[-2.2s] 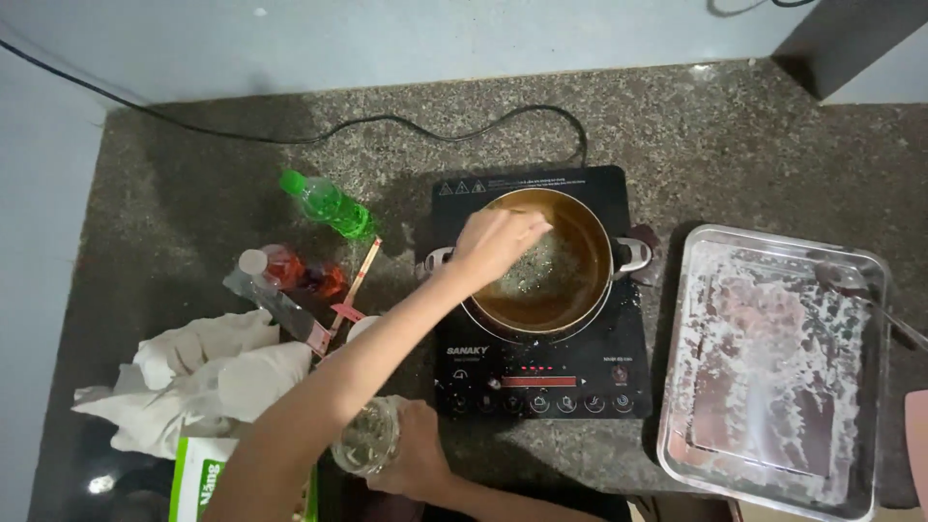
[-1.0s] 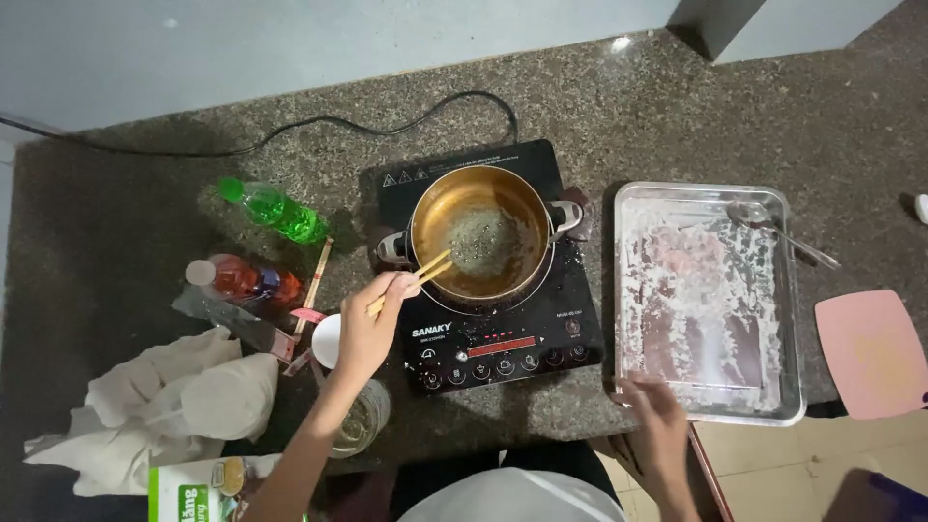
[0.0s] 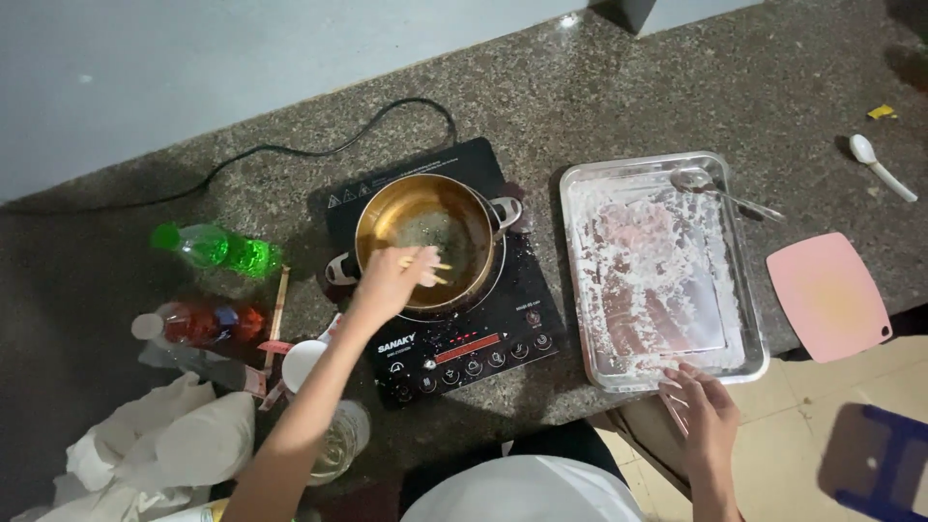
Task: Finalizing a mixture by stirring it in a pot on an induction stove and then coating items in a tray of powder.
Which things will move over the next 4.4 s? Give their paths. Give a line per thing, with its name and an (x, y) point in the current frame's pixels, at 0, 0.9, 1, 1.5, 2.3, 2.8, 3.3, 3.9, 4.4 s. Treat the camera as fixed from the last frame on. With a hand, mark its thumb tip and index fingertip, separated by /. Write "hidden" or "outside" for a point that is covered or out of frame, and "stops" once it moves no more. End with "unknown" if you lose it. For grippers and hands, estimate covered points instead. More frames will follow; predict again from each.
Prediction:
pair of wooden chopsticks: (426, 270) (422, 253) (386, 249) (397, 226) (431, 229) (388, 226) (419, 273) (429, 223) (393, 254)
left hand: (428, 247)/(435, 262) (428, 241)/(432, 250) (398, 238)/(402, 247) (412, 228)/(409, 229) (437, 245)/(434, 253) (402, 238)/(406, 243) (428, 262)/(427, 266) (429, 239)/(434, 238) (413, 247)/(411, 250)
right hand: (678, 373)/(674, 373) (711, 376)/(702, 369) (709, 380)/(704, 374) (725, 387)/(717, 376) (729, 379)/(718, 368) (726, 374)/(717, 362) (727, 371)/(718, 361) (733, 374)/(724, 365) (737, 375)/(728, 364)

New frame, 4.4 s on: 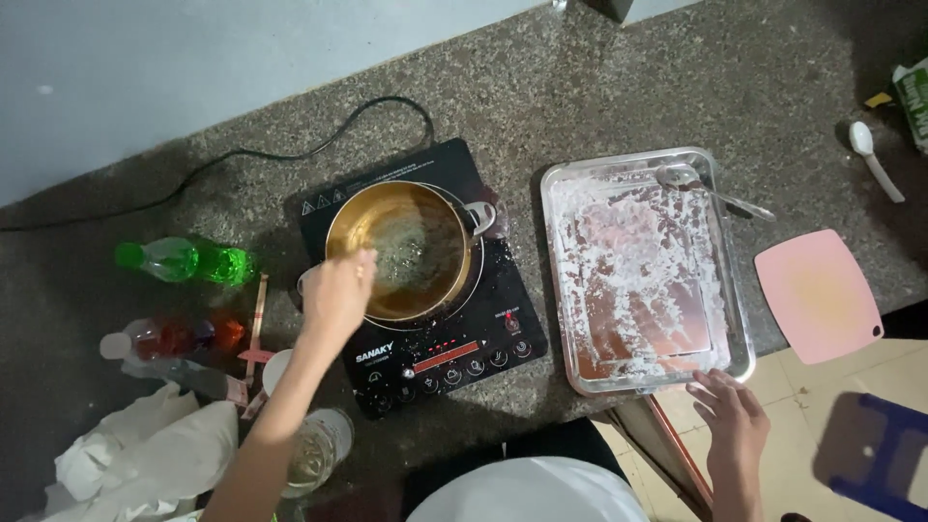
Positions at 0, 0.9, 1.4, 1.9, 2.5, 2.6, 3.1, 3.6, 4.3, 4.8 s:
pair of wooden chopsticks: (362, 264) (411, 268) (397, 220) (369, 235) (392, 258) (387, 260) (375, 253) (371, 261) (395, 249) (371, 265)
left hand: (382, 257)/(381, 259) (419, 261)/(425, 252) (413, 238)/(411, 250) (389, 239)/(382, 260) (409, 249)/(397, 274) (404, 247)/(393, 273) (404, 241)/(398, 256) (385, 247)/(380, 256) (406, 253)/(412, 257) (394, 260)/(394, 272)
right hand: (716, 382)/(709, 370) (718, 384)/(709, 371) (650, 348)/(673, 320) (615, 270)/(617, 230) (587, 239)/(628, 198) (589, 238)/(632, 193) (583, 232)/(634, 198) (587, 230)/(635, 199) (611, 245)/(645, 218) (610, 248)/(645, 215)

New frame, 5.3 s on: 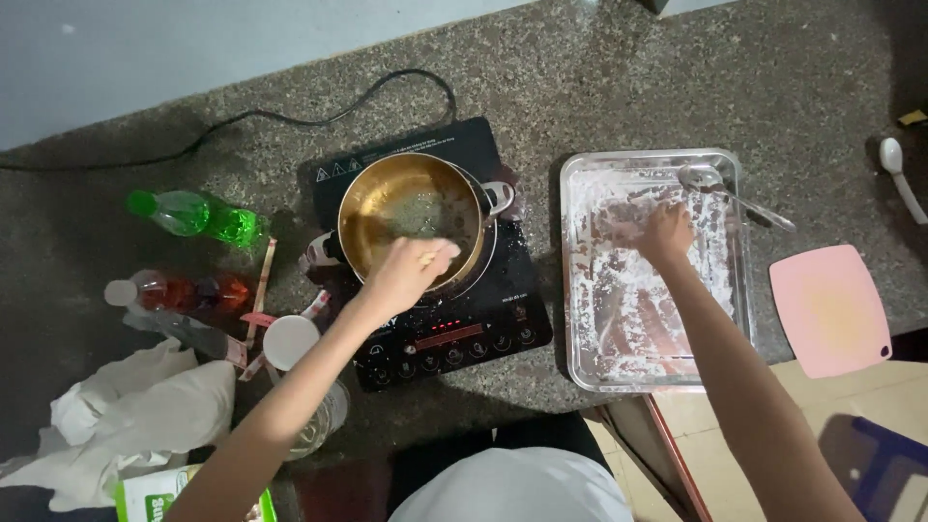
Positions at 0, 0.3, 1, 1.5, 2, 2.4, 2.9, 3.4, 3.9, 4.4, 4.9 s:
pair of wooden chopsticks: (429, 258) (392, 242) (405, 245) (401, 235) (430, 211) (408, 209) (413, 230) (376, 203) (373, 215) (404, 237) (430, 258)
pile of powder-coated pink pieces: (641, 225) (640, 221) (645, 218) (658, 210) (645, 221) (636, 225) (640, 223) (630, 219) (621, 212) (635, 218) (642, 216)
left hand: (450, 253)/(448, 255) (410, 241)/(401, 262) (428, 247)/(413, 262) (421, 230)/(420, 228) (438, 233)/(434, 230) (434, 206)/(420, 227) (427, 224)/(431, 231) (404, 220)/(400, 228) (404, 216)/(393, 241) (422, 228)/(412, 256) (443, 248)/(453, 253)
right hand: (621, 244)/(666, 212) (621, 232)/(667, 213) (618, 240)/(649, 198) (599, 274)/(632, 243) (619, 246)/(663, 200) (629, 246)/(643, 215) (639, 240)/(641, 222) (623, 243)/(643, 223) (606, 237)/(630, 221) (597, 238)/(612, 230) (600, 234)/(617, 225)

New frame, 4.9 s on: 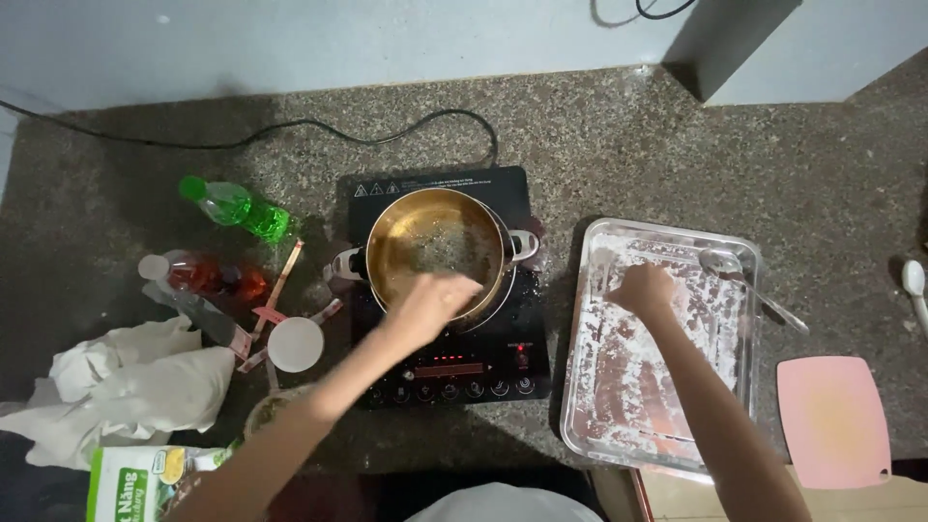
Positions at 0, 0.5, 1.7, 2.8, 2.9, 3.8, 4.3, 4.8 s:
pair of wooden chopsticks: (450, 293) (457, 283) (442, 236) (466, 287) (449, 241) (432, 257) (441, 295) (402, 274)
left hand: (464, 286)/(472, 292) (473, 283)/(472, 283) (450, 262)/(450, 262) (479, 280)/(480, 282) (461, 262)/(463, 263) (455, 247)/(447, 258) (457, 292)/(464, 294) (425, 272)/(423, 275)
right hand: (615, 298)/(633, 292) (618, 299)/(636, 293) (620, 311)/(640, 309) (638, 328)/(652, 286) (631, 332)/(655, 288) (624, 336)/(657, 288) (618, 335)/(655, 286) (618, 328)/(655, 286)

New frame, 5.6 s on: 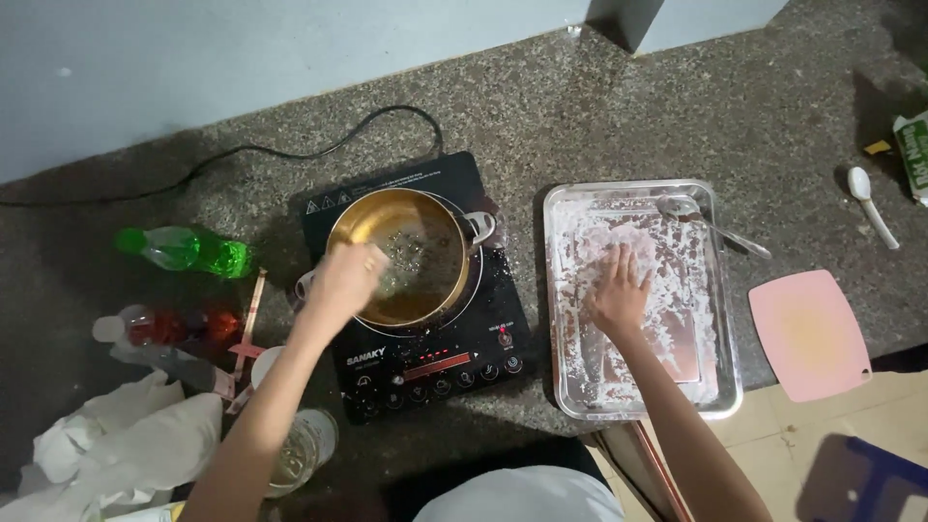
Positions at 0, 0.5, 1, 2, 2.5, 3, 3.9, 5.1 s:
pair of wooden chopsticks: (370, 262) (380, 234) (416, 281) (384, 249) (352, 248) (403, 284) (409, 287) (356, 246)
left hand: (394, 271)/(395, 282) (398, 252)/(398, 258) (429, 281)/(432, 281) (382, 248)/(387, 255) (374, 263)/(374, 265) (404, 302)/(406, 300) (410, 295)/(408, 294) (383, 268)/(383, 272)

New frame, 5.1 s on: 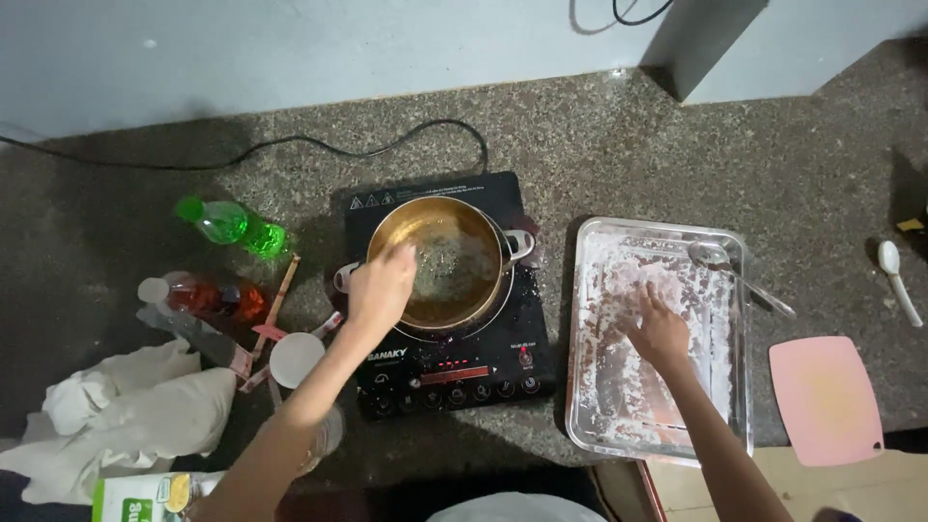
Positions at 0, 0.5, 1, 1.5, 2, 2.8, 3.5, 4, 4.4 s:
pair of wooden chopsticks: (402, 244) (449, 280) (413, 251) (399, 277) (445, 303) (452, 278) (468, 278) (414, 250) (396, 286)
left hand: (424, 268)/(422, 272) (458, 286)/(458, 290) (431, 260)/(424, 273) (421, 289)/(413, 297) (450, 313)/(444, 317) (465, 292)/(463, 285) (475, 293)/(470, 291) (434, 273)/(429, 275) (409, 301)/(407, 300)
right hand: (619, 320)/(638, 288) (625, 315)/(637, 287) (553, 230)/(542, 236) (532, 206)/(533, 192) (530, 211)/(537, 201) (532, 218)/(546, 206) (535, 217)/(547, 230) (531, 215)/(535, 241) (535, 217)/(532, 252)

